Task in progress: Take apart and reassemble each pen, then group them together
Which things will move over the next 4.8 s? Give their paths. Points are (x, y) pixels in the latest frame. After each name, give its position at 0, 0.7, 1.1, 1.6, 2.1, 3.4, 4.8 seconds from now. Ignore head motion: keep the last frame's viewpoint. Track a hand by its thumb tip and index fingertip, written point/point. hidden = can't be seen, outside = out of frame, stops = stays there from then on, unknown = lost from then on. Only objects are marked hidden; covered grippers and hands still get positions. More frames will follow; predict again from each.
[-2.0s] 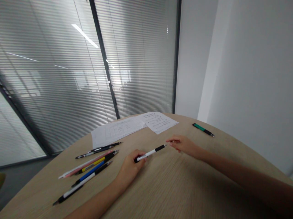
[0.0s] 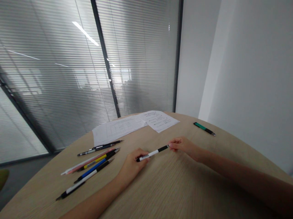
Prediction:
left hand: (148, 158)/(150, 159) (148, 160)/(152, 161) (148, 158)/(150, 158) (147, 157)/(149, 157) (148, 159)/(152, 159) (148, 159)/(151, 159) (152, 162)/(154, 164)
right hand: (168, 146)/(170, 150) (168, 144)/(174, 154) (169, 139)/(171, 155) (168, 148)/(168, 145) (168, 143)/(173, 152) (168, 143)/(172, 152) (168, 147)/(175, 155)

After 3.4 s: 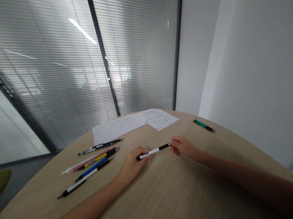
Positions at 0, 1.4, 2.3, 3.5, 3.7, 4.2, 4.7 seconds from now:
left hand: (148, 157)/(151, 156) (152, 159)/(154, 162) (148, 154)/(151, 154) (150, 156)/(152, 157) stops
right hand: (168, 141)/(172, 149) (168, 144)/(176, 152) (167, 142)/(166, 140) (168, 143)/(171, 147) (168, 141)/(175, 152) (168, 143)/(169, 144) (169, 142)/(174, 149)

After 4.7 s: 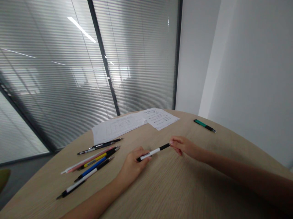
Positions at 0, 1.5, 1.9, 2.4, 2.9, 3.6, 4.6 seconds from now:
white pen with black grip: (155, 151) (178, 130) (184, 127) (190, 132) stops
small silver pen tip: (171, 144) (188, 147) (187, 144) (193, 153) stops
left hand: (150, 157)/(152, 158) (153, 163)/(152, 149) stops
right hand: (169, 142)/(174, 149) (175, 130)/(171, 121) (183, 125)/(180, 121) (186, 111)/(195, 125) (189, 109)/(193, 124) (188, 110)/(194, 125) (186, 113)/(195, 124)

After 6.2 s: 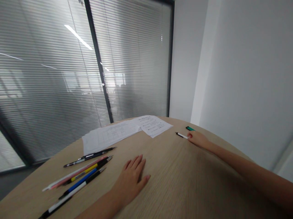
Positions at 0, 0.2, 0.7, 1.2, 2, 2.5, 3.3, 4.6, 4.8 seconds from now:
white pen with black grip: (185, 137) (186, 138) (192, 136) (194, 133) stops
white pen with black grip: (72, 193) (72, 193) (72, 193) (72, 193) (72, 193) (72, 193) hidden (135, 158) (144, 156)
right hand: (190, 138)/(188, 138) (196, 142)/(197, 145) (202, 142)/(204, 144) (202, 138)/(205, 142) (202, 138)/(206, 141) (175, 143)/(173, 137) (157, 176)/(152, 163) (157, 175)/(150, 161) (158, 171)/(151, 162)

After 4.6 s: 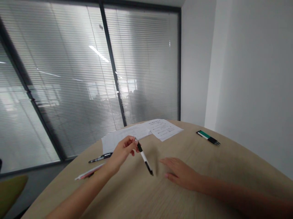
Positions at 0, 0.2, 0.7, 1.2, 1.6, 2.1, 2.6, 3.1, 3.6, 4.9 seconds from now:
white pen with black grip: (144, 158) (154, 157) (154, 160) (151, 164) (158, 171) (159, 159) (155, 156) (140, 166) (134, 169) (133, 168)
left hand: (139, 141)/(137, 144) (142, 148)/(142, 150) (159, 168)/(163, 162) (154, 162)/(157, 171) (157, 176)/(156, 179) (150, 166)/(152, 163) (145, 154)/(145, 153) (133, 145)/(135, 150) (131, 145)/(127, 154) (131, 143)/(127, 153)
right hand: (166, 176)/(160, 163) (167, 173)/(160, 164) (168, 171)/(164, 167) (168, 166)/(165, 166) (170, 155)/(175, 166) (176, 149)/(178, 160) (170, 157)/(173, 165) (170, 156)/(169, 163) (170, 158)/(169, 165) (170, 160)/(169, 167)

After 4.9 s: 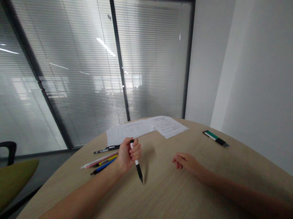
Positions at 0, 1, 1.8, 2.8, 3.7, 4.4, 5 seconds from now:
white pen with black grip: (137, 162) (140, 162) (159, 153) (162, 158) (161, 157) (161, 153) (160, 151)
left hand: (135, 137)/(131, 147) (134, 135)/(135, 147) (152, 151)/(151, 151) (155, 164)/(153, 166) (156, 159)/(150, 166) (152, 152)/(152, 162) (150, 151)/(149, 157)

